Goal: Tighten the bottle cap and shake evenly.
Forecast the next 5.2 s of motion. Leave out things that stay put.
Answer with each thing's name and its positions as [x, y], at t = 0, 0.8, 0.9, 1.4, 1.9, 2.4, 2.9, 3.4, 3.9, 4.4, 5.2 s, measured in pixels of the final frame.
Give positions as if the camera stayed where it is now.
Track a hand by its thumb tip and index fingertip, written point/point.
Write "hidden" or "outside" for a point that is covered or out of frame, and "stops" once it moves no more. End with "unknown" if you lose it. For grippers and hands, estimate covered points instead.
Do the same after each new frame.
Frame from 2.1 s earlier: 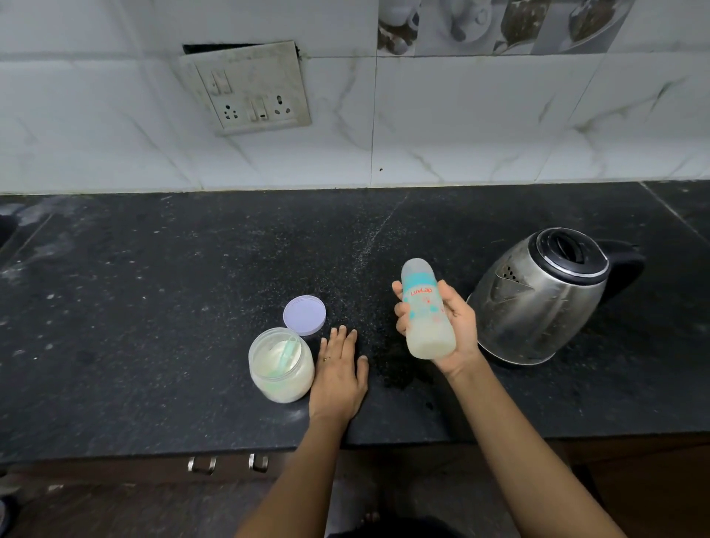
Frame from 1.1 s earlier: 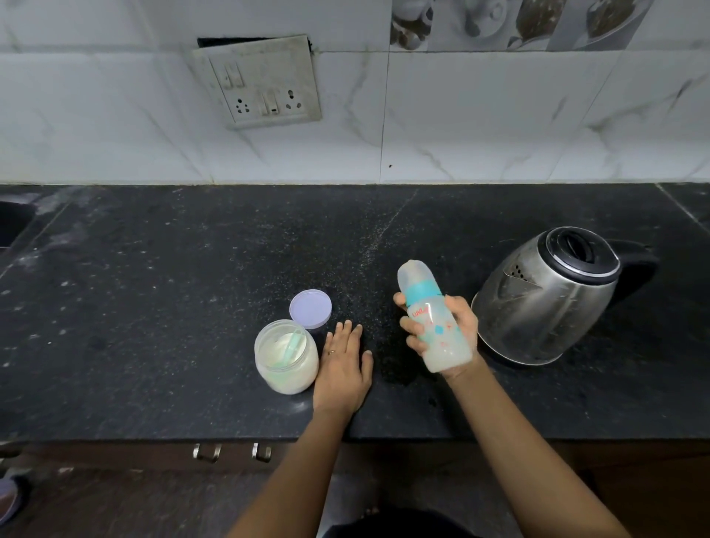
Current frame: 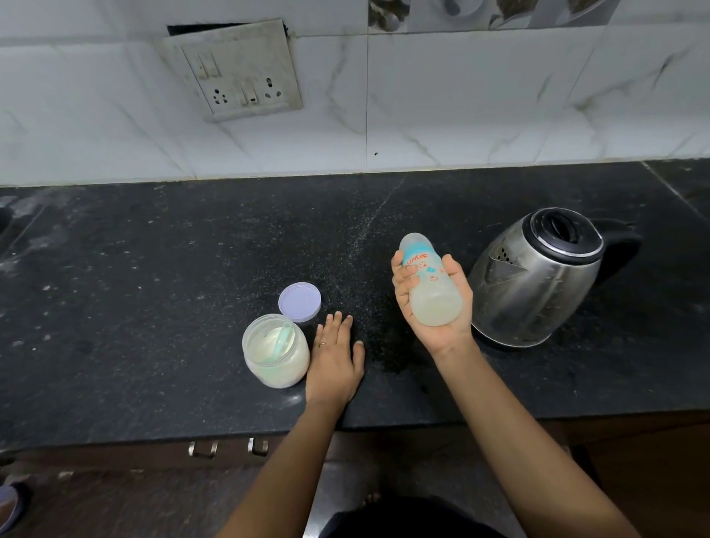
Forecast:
baby bottle with teal collar: [428, 280] [440, 309] [425, 296] [422, 300] [430, 296] [431, 299] [437, 305] [440, 304] [407, 283] [433, 283] [428, 296]
right hand: [435, 257]/[396, 256] [425, 279]/[392, 276] [427, 276]/[387, 272] [419, 276]/[380, 266] [429, 261]/[396, 266] [426, 259]/[398, 255] [434, 262]/[407, 246] [433, 263]/[406, 248] [419, 257]/[402, 259] [448, 248]/[399, 243] [425, 260]/[396, 243]

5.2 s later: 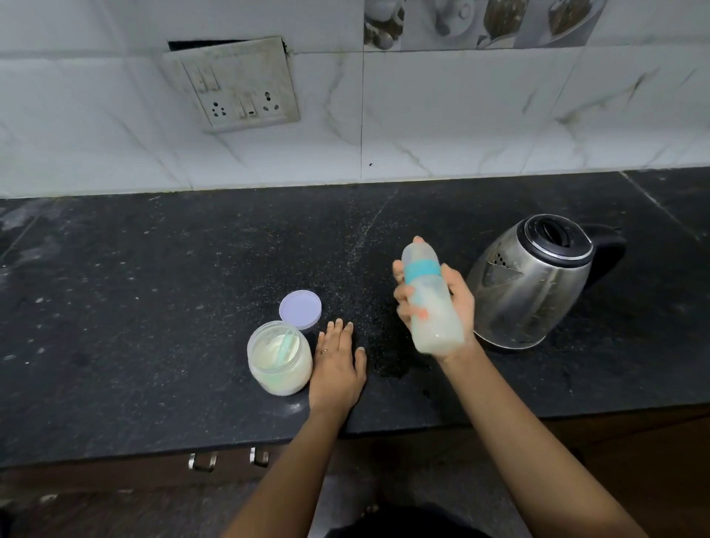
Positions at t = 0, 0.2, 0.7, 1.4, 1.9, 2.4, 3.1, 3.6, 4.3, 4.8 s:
baby bottle with teal collar: [430, 300] [432, 310] [423, 281] [435, 290] [432, 290] [427, 283] [417, 291] [440, 271] [431, 273] hidden
right hand: [427, 265]/[397, 249] [423, 272]/[390, 254] [441, 250]/[398, 246] [447, 251]/[406, 260] [441, 263]/[396, 257] [443, 263]/[399, 245] [420, 262]/[390, 251] [448, 245]/[419, 248] [443, 250]/[400, 248] unknown

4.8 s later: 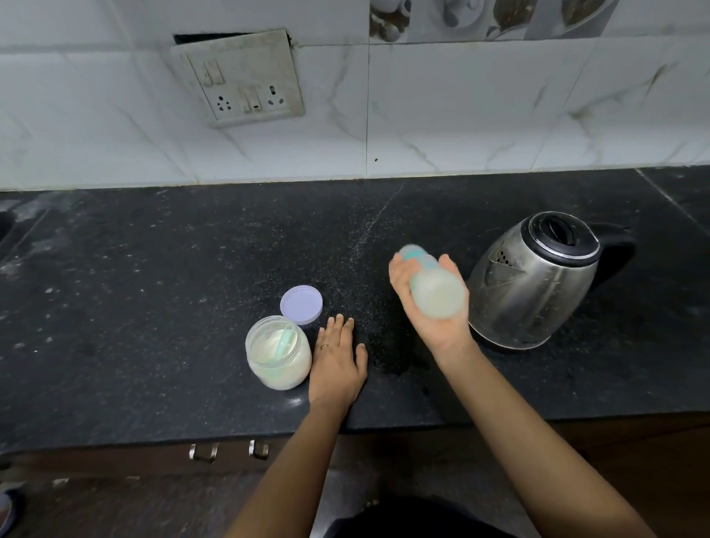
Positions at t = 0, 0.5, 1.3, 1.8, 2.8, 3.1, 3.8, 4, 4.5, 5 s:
baby bottle with teal collar: hidden hidden hidden [431, 292] [436, 280] [428, 275] [444, 288] [432, 293] [415, 302] [419, 302]

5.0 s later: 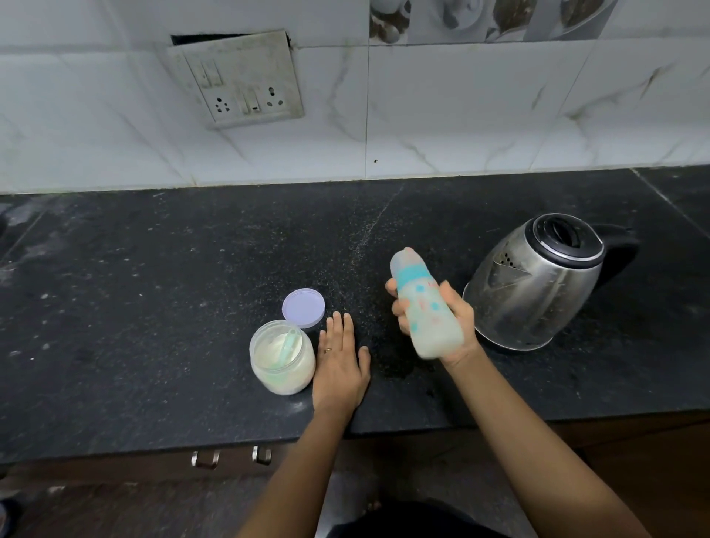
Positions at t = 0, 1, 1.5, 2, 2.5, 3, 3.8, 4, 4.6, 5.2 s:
baby bottle with teal collar: [425, 305] [408, 294] [404, 282] [417, 285] [435, 295] [442, 281] [401, 302] [422, 273] [430, 266] [437, 266]
right hand: [427, 282]/[391, 265] [416, 270]/[381, 258] [419, 247]/[387, 254] [433, 254]/[401, 257] [444, 260]/[408, 261] [450, 253]/[409, 258] [411, 276]/[404, 252] [425, 259]/[439, 237] [419, 256]/[458, 232] [426, 258]/[477, 230]

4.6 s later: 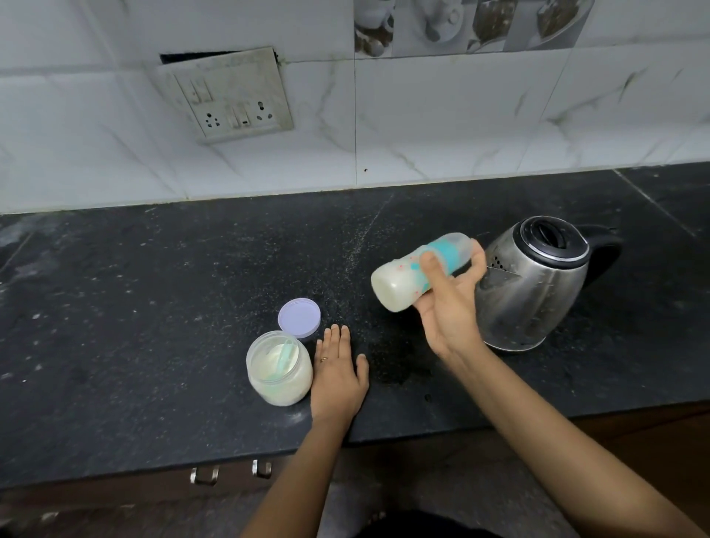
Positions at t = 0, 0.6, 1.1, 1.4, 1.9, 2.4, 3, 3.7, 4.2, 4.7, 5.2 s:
baby bottle with teal collar: [422, 272] [429, 272] [389, 309] [390, 309] [394, 309] [399, 313] [413, 297] [406, 302] [420, 286] [394, 321] [406, 292]
right hand: [411, 263]/[447, 238] [417, 265]/[466, 236] [376, 311]/[405, 252] [378, 308]/[409, 252] [386, 307]/[426, 256] [387, 309]/[417, 256] [405, 285]/[435, 252] [401, 290]/[425, 258] [416, 274]/[440, 241] [387, 315]/[395, 255] [405, 278]/[424, 243]

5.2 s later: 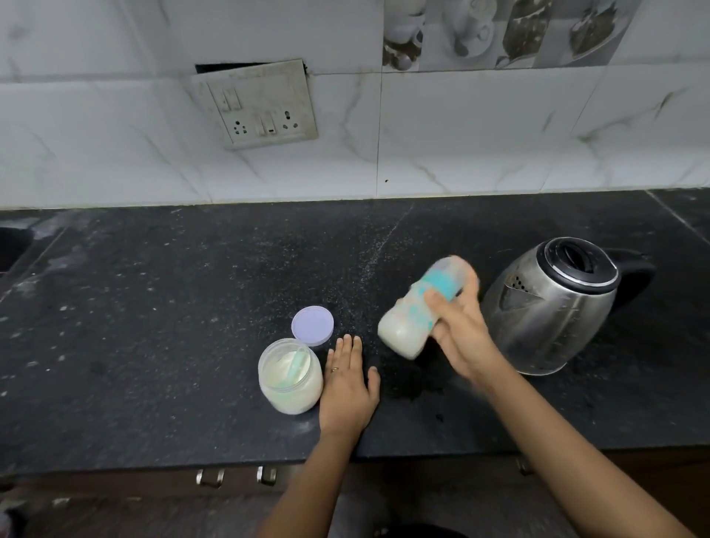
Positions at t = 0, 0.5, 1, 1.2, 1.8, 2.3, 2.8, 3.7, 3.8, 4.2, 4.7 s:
baby bottle with teal collar: [422, 308] [428, 313] [429, 290] [428, 329] [415, 330] [451, 301] [428, 301] [426, 289] [403, 311] [416, 330] [436, 292]
right hand: [421, 294]/[442, 259] [438, 288]/[417, 282] [444, 281]/[423, 246] [430, 304]/[412, 255] [405, 324]/[413, 265] [460, 273]/[440, 259] [425, 286]/[442, 237] [422, 280]/[454, 244] [404, 291]/[424, 249] [401, 311]/[397, 261] [445, 263]/[423, 249]

